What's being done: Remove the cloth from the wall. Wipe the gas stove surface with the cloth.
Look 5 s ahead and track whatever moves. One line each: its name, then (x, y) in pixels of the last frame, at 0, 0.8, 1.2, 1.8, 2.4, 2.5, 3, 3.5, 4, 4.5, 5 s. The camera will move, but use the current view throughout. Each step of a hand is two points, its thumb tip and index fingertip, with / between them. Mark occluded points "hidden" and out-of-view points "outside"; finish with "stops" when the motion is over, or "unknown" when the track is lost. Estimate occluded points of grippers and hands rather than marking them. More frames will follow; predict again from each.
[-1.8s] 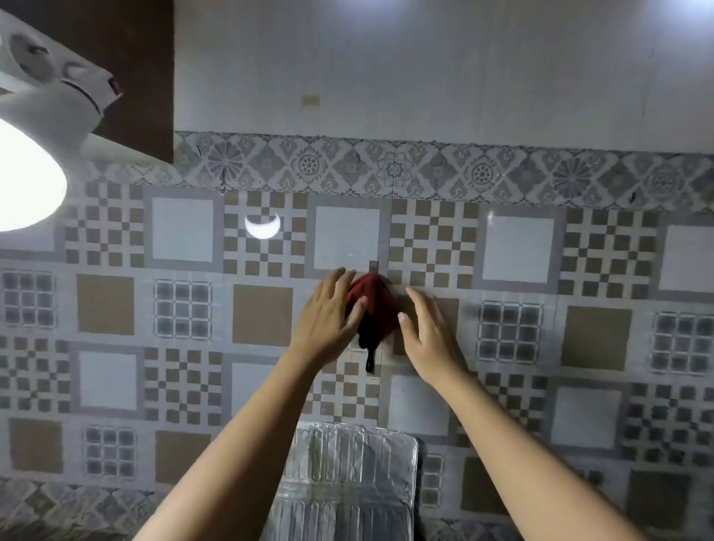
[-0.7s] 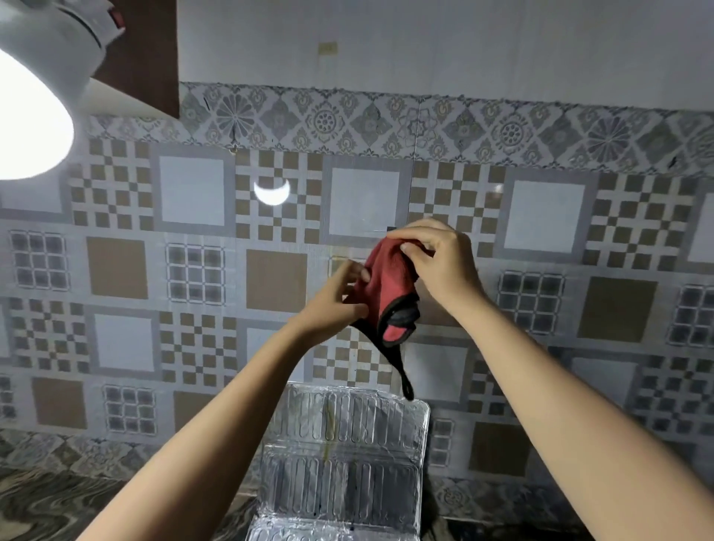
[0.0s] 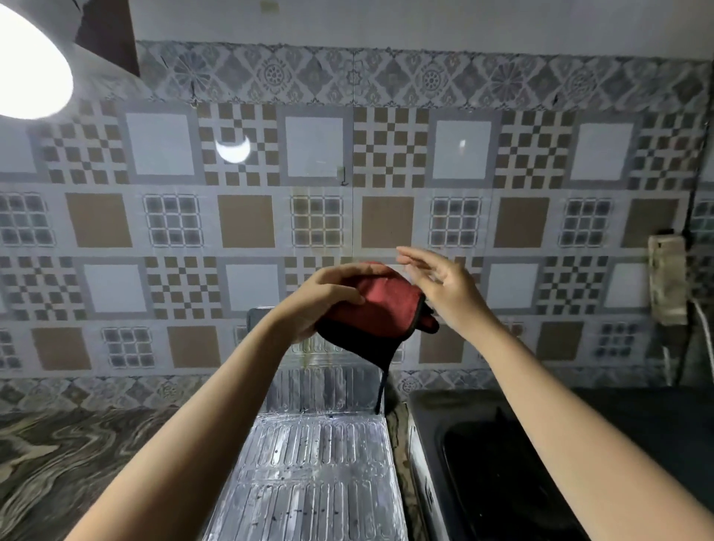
red cloth with black trim: (377, 313) (399, 333) (480, 335) (473, 356) (462, 376) (463, 381) (460, 394) (414, 405) (419, 404) (408, 390) (484, 393)
left hand: (367, 304)/(393, 273) (390, 339)/(409, 294) (451, 337)/(453, 299) (453, 356)/(450, 331) (440, 388)/(445, 366) (441, 392)/(446, 374) (424, 429)/(407, 413) (423, 430)/(417, 417) (422, 430)/(418, 415) (421, 429)/(415, 412) (445, 406)/(423, 385)
right hand: (404, 270)/(394, 251) (429, 315)/(435, 286) (494, 316)/(497, 291) (484, 347)/(485, 330) (482, 382)/(478, 371) (485, 389)/(480, 377) (476, 371)/(465, 364) (426, 414)/(401, 401) (423, 405)/(399, 391) (408, 389)/(396, 384) (482, 393)/(464, 383)

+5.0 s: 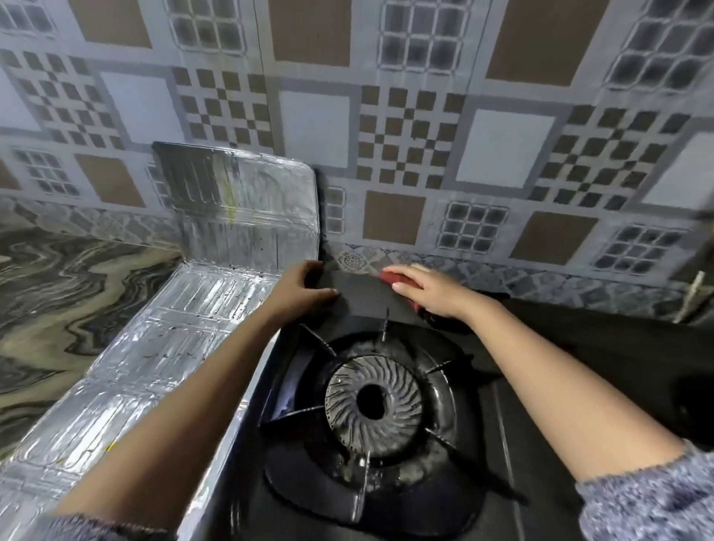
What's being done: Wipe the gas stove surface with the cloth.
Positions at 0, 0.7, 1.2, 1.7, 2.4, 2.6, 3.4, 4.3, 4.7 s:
red cloth with black trim: (404, 287) (561, 312) (657, 325) outside outside outside outside (603, 335) (579, 334)
left hand: (339, 293)/(328, 265) (478, 305)/(473, 292) (583, 323)/(573, 306) (667, 338)/(651, 318) (702, 347)/(689, 320) (703, 347)/(690, 320) (640, 345)/(629, 316) (511, 326)/(505, 298) (476, 323)/(477, 293)
right hand: (395, 286)/(383, 271) (553, 310)/(535, 291) (648, 326)/(622, 305) outside outside outside outside (605, 341)/(587, 316) (584, 334)/(582, 314)

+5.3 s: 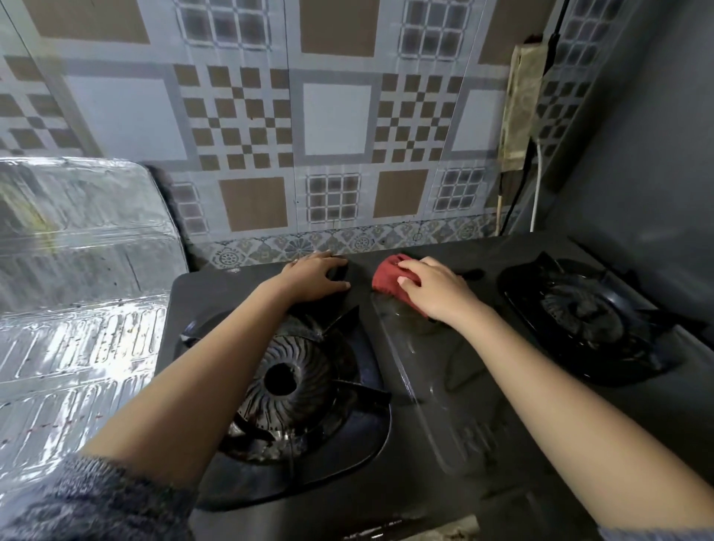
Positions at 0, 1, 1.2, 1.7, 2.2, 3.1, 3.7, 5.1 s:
red cloth with black trim: (398, 279) (410, 294) (427, 284) (471, 301) (462, 306) (485, 326) (458, 355) (533, 375)
left hand: (350, 284)/(347, 257) (356, 286)/(353, 262) (382, 290)/(380, 266) (397, 299)/(397, 270) (398, 300)/(398, 270) (429, 318)/(436, 289) (405, 328)/(417, 301) (464, 363)/(469, 328)
right hand: (400, 274)/(398, 259) (409, 298)/(397, 280) (428, 286)/(420, 271) (471, 301)/(475, 283) (455, 307)/(456, 285) (485, 326)/(483, 306) (445, 358)/(447, 330) (532, 375)/(526, 347)

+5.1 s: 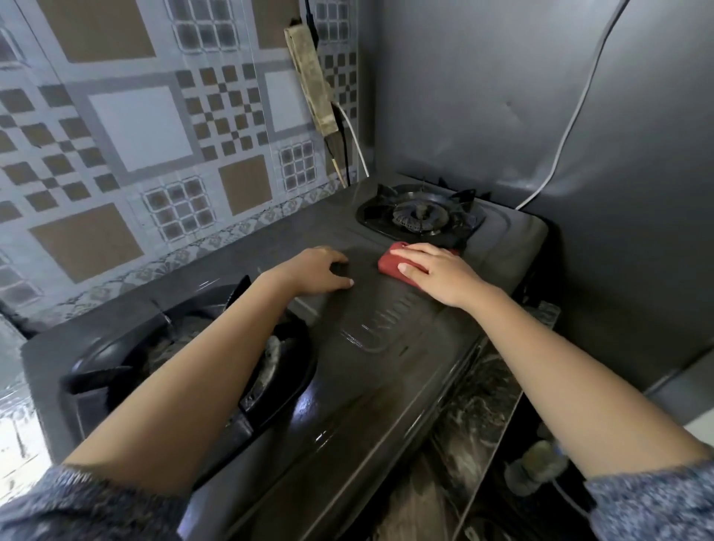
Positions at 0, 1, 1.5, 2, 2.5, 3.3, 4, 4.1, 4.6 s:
red cloth with black trim: (403, 263) (403, 347) (468, 278) (504, 239) (515, 220) (464, 271) (376, 364) (357, 387) (239, 513)
left hand: (354, 279)/(347, 255) (353, 293)/(343, 270) (391, 274)/(371, 259) (401, 266)/(386, 256) (414, 273)/(390, 264) (454, 398)/(353, 353) outside outside outside
right hand: (401, 262)/(391, 248) (402, 357)/(380, 339) (476, 283)/(447, 274) (512, 242)/(488, 235) (524, 222)/(512, 218) (457, 273)/(443, 258) (370, 380)/(346, 351) (348, 407)/(322, 374) outside/(184, 519)

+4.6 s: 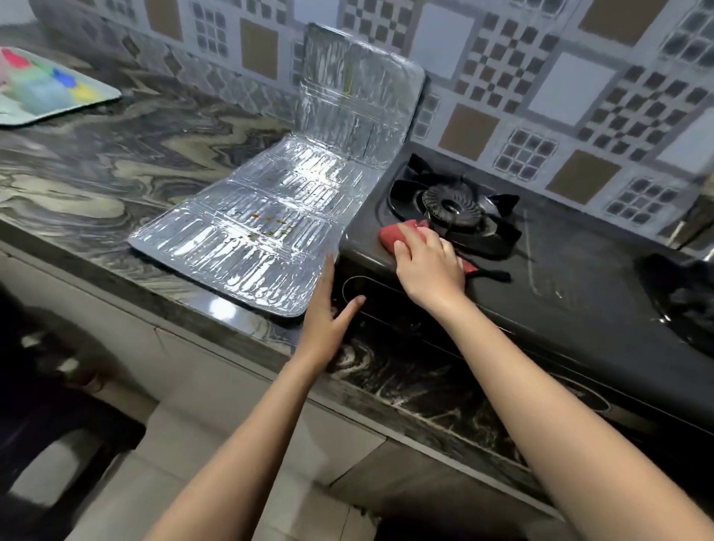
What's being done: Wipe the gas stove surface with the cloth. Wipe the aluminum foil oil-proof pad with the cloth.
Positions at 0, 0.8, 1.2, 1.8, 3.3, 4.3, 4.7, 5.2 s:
red cloth with black trim: (413, 241) (351, 243) (410, 272) (529, 327) (326, 169) (320, 235) (315, 237) (271, 212)
left hand: (365, 295)/(332, 252) (360, 298)/(339, 262) (358, 299)/(335, 266) (359, 297)/(330, 265) (190, 191)/(191, 182) (177, 206)/(190, 194) (174, 207)/(187, 193) (170, 205)/(189, 193)
right hand: (398, 240)/(400, 221) (349, 270)/(332, 249) (413, 302)/(388, 273) (529, 361)/(517, 311) (320, 168)/(325, 136) (311, 235)/(327, 222) (303, 229)/(323, 221) (255, 202)/(273, 196)

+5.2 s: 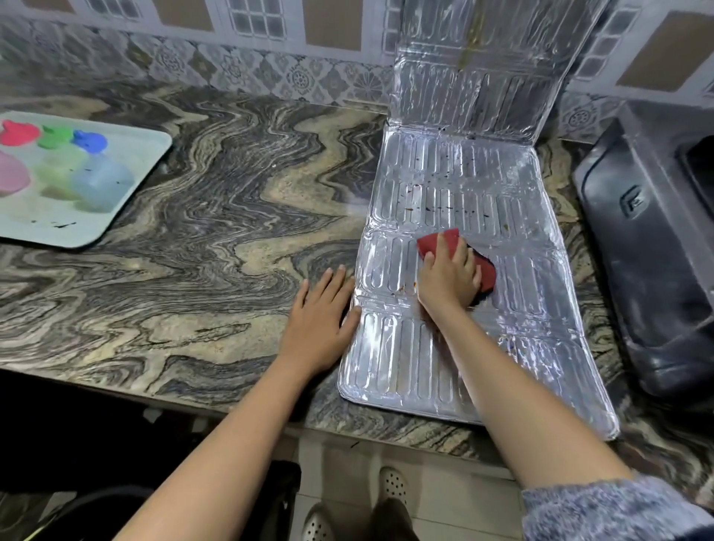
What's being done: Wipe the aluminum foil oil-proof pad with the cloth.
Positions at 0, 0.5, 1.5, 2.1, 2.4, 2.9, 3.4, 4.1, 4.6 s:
red cloth with black trim: (455, 260) (390, 250) (534, 334) (397, 298) (454, 340) (499, 371) (380, 382) (504, 285) (519, 280)
folding aluminum foil pad: (463, 212) (463, 212) (463, 212) (463, 212) (463, 212) (463, 212) (463, 212) (444, 257) (439, 251)
left hand: (359, 306)/(353, 270) (358, 306)/(352, 271) (359, 317)/(352, 286) (343, 356)/(343, 308) (342, 358)/(342, 309) (344, 351)/(345, 313) (344, 349)/(347, 316) (321, 397)/(313, 347) (365, 313)/(347, 272)
right hand: (432, 253)/(444, 233) (371, 261)/(363, 241) (513, 329)/(521, 308) (374, 304)/(372, 277) (435, 355)/(422, 325) (471, 369)/(490, 339) (363, 407)/(350, 371) (511, 295)/(516, 268) (516, 289)/(521, 268)

